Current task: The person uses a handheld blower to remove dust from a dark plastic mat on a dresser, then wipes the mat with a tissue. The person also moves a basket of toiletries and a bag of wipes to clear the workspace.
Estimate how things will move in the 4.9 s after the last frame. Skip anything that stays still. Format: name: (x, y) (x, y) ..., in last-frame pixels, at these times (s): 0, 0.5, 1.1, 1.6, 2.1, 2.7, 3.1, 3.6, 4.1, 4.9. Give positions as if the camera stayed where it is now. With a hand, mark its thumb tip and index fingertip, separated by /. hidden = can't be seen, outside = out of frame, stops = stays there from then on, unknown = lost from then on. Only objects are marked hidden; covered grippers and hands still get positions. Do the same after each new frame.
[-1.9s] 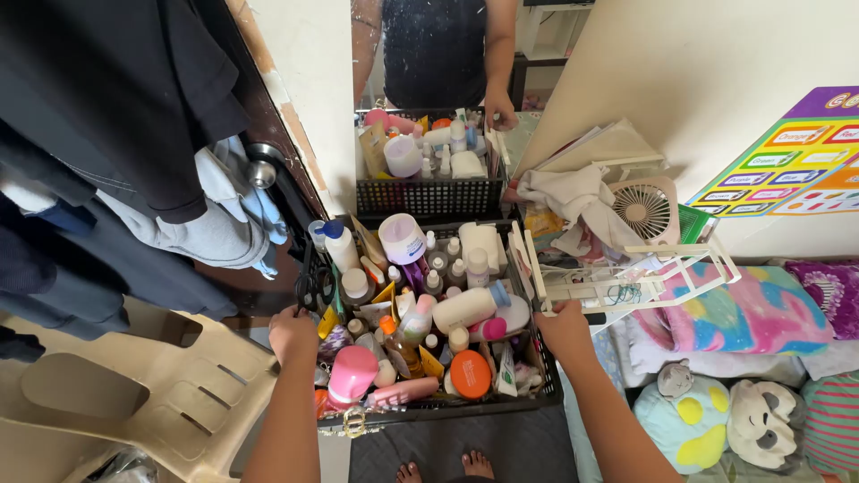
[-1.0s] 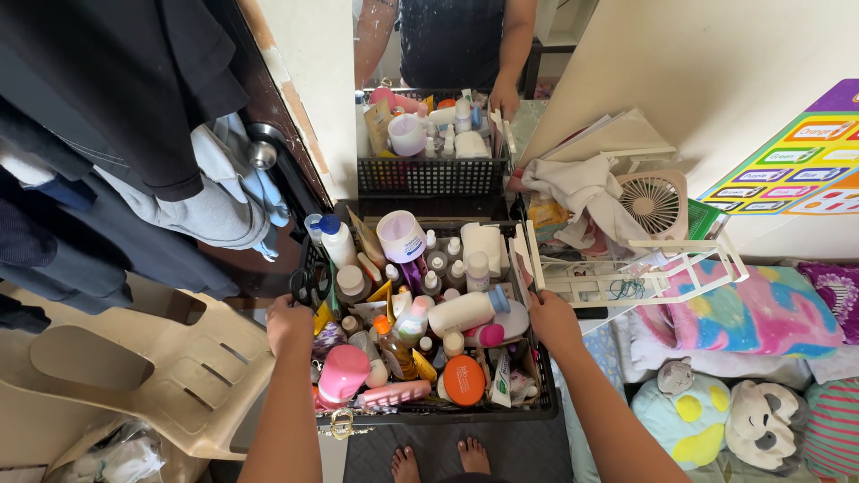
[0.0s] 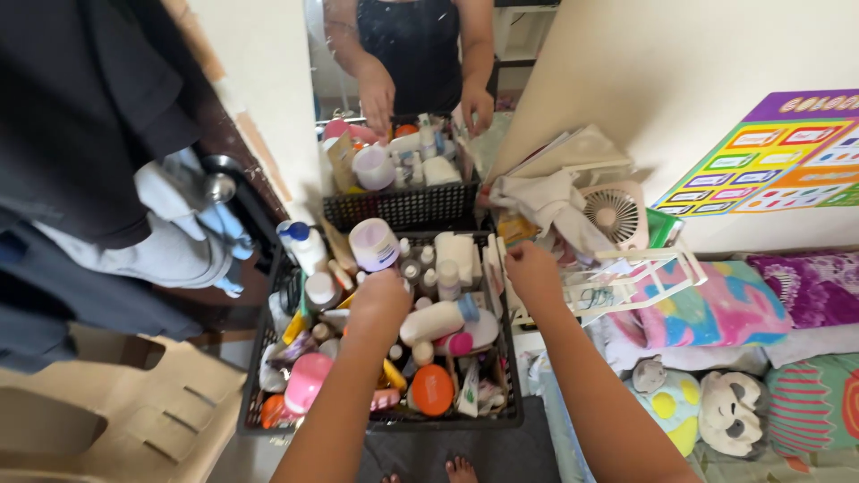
pink case lid: hidden hidden (489, 209) (338, 325) (339, 356) (308, 346) (329, 350) (355, 347) (367, 384) (368, 405)
pink plastic case: (384, 398) (384, 398) (384, 398) (384, 398) (342, 428) (368, 374) (379, 362) (383, 366) (375, 398) (385, 411)
left hand: (401, 284)/(397, 291) (476, 244)/(478, 247) (434, 260)/(432, 236) (329, 330)/(325, 315) (329, 368)/(320, 347) (291, 347)/(299, 318) (316, 339)/(323, 320) (364, 347)/(350, 327) (373, 380)/(370, 356) (271, 321)/(265, 321)
right hand: (508, 255)/(511, 255) (493, 198)/(493, 191) (492, 211)/(490, 207) (369, 325)/(361, 318) (367, 389)/(369, 361) (390, 374)/(386, 358) (397, 355)/(390, 344) (389, 355)/(384, 347) (386, 384)/(388, 370) (511, 317)/(528, 312)

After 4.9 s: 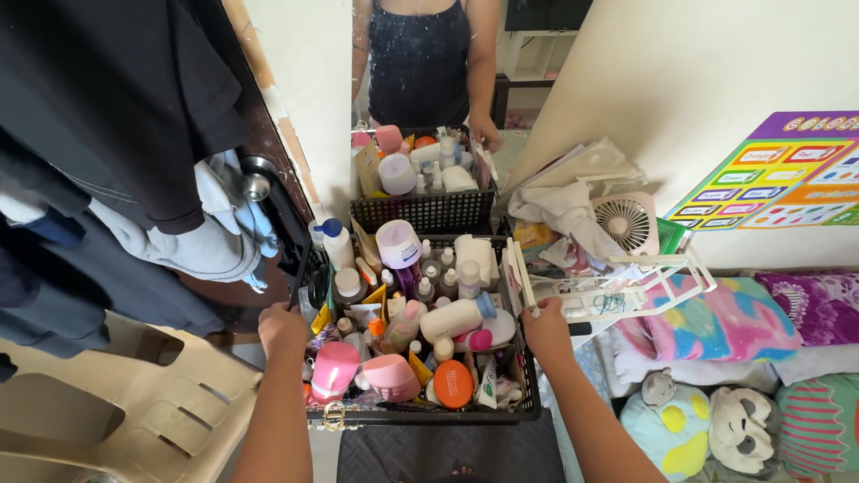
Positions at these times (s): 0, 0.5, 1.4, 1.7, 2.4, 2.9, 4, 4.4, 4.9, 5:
black plastic basket of toiletries: (416, 329) (422, 345) outside outside outside outside (446, 463) (442, 436) (437, 428) (428, 429)
left hand: (295, 306)/(289, 307) (301, 338)/(292, 339) outside outside outside outside outside (314, 433)/(305, 441) (307, 416)/(302, 425) (295, 422)/(292, 431)
right hand: (525, 309)/(540, 306) (524, 303)/(526, 320) (514, 402)/(531, 413) outside outside outside (537, 383)/(554, 393) (549, 389)/(564, 410) (536, 374)/(542, 385) (521, 372)/(531, 382)

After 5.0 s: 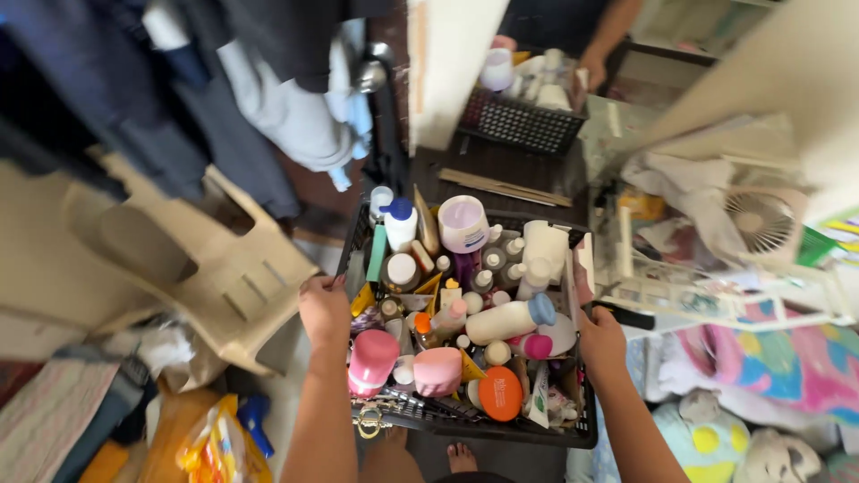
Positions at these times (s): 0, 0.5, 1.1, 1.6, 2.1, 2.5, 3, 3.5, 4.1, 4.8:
black plastic basket of toiletries: (467, 326) (301, 323) (247, 318) (257, 309) (255, 310) (220, 305) (208, 309) stops
blue handheld vacuum blower: (254, 413) (254, 413) (254, 413) (254, 413) (254, 413) (254, 413) (254, 413) (254, 413) (227, 423) (216, 481)
left hand: (341, 277)/(335, 285) (149, 341)/(147, 352) (172, 405)/(174, 400) (207, 385)/(198, 384) (213, 378)/(182, 388) (217, 378)/(182, 385) (196, 416)/(189, 408) (236, 481)/(236, 476) (234, 466)/(230, 464) outside
right hand: (576, 310)/(581, 324) (422, 260)/(423, 266) (310, 250)/(315, 248) (313, 244)/(320, 240) (317, 252)/(327, 249) (298, 259)/(299, 240) (239, 362)/(237, 357) (260, 441)/(261, 437) (236, 432)/(239, 439) outside

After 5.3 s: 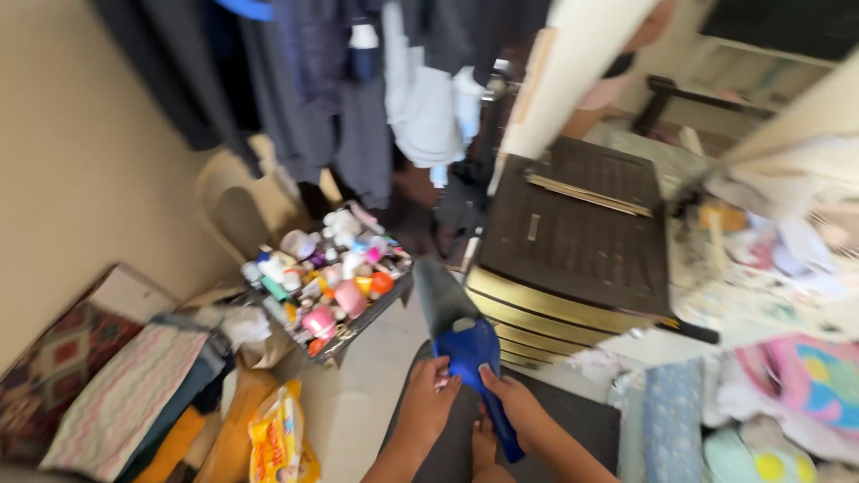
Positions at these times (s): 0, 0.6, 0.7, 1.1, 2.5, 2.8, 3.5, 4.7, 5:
blue handheld vacuum blower: (463, 343) (584, 310) (592, 299) (597, 296) hidden hidden (405, 408) (357, 417) (341, 419)
yellow plastic wipes bag: (279, 437) (279, 437) (279, 437) (279, 437) (279, 437) (279, 437) (283, 424) (289, 396) (293, 404)
white cotton swab: (533, 225) (533, 225) (533, 225) (536, 219) (269, 429) (278, 410) hidden hidden hidden
left hand: (458, 379)/(446, 361) (547, 284)/(542, 293) (534, 267)/(526, 270) (535, 232)/(521, 235) (280, 430)/(279, 436) (282, 419)/(274, 424) (250, 443)/(248, 444) (274, 434)/(272, 433) (279, 437)/(272, 434)
right hand: (485, 366)/(484, 395) (607, 335)/(599, 363) (614, 327)/(607, 355) (621, 329)/(618, 358) unknown

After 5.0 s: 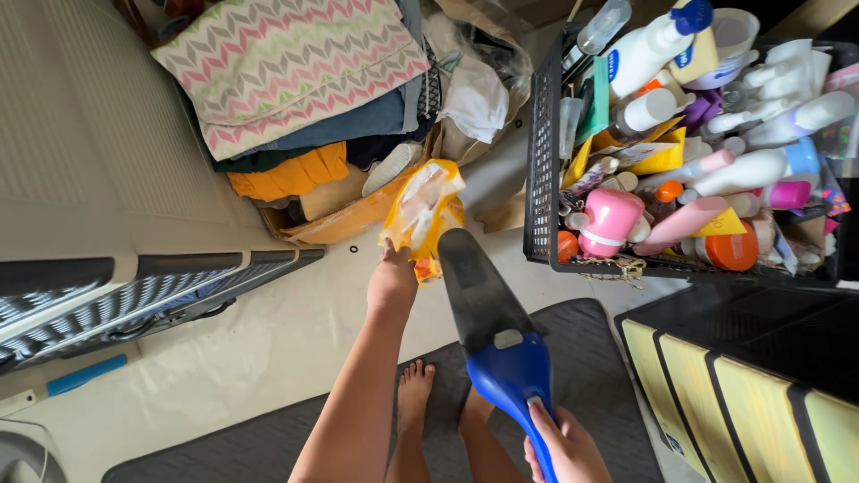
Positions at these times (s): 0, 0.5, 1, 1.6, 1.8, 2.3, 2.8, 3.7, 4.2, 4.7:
blue handheld vacuum blower: (506, 356) (585, 437) outside outside outside outside outside outside outside outside
yellow plastic wipes bag: (423, 215) (412, 234) (412, 234) (412, 234) (412, 234) (412, 234) (412, 234) (412, 234) hidden hidden
left hand: (411, 266)/(406, 253) (501, 364)/(502, 324) outside outside outside outside outside outside outside outside
right hand: (530, 403)/(527, 419) outside outside outside outside outside outside outside outside outside

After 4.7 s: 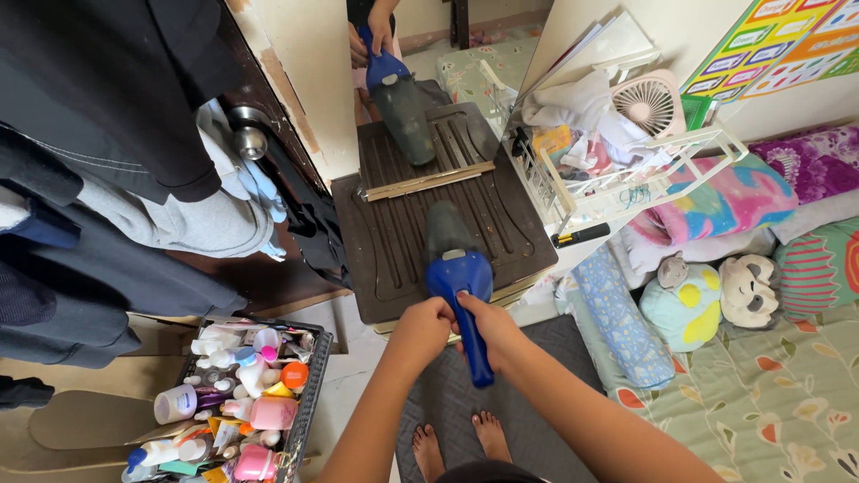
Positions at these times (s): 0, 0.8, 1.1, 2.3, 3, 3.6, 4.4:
blue handheld vacuum blower: (458, 270) (484, 274) (510, 290) (490, 280) (455, 284) (481, 260) (468, 249)
left hand: (446, 320)/(450, 320) (493, 306)/(462, 301) (525, 332)/(496, 311) (475, 287)/(449, 280) (435, 293)/(433, 285) (457, 263)/(456, 261) (449, 263)/(443, 270)
right hand: (461, 290)/(455, 314) (488, 299)/(479, 323) (514, 314)/(508, 340) (458, 296)/(438, 324) (484, 279)/(467, 296) (507, 258)/(489, 272) (494, 238)/(486, 256)

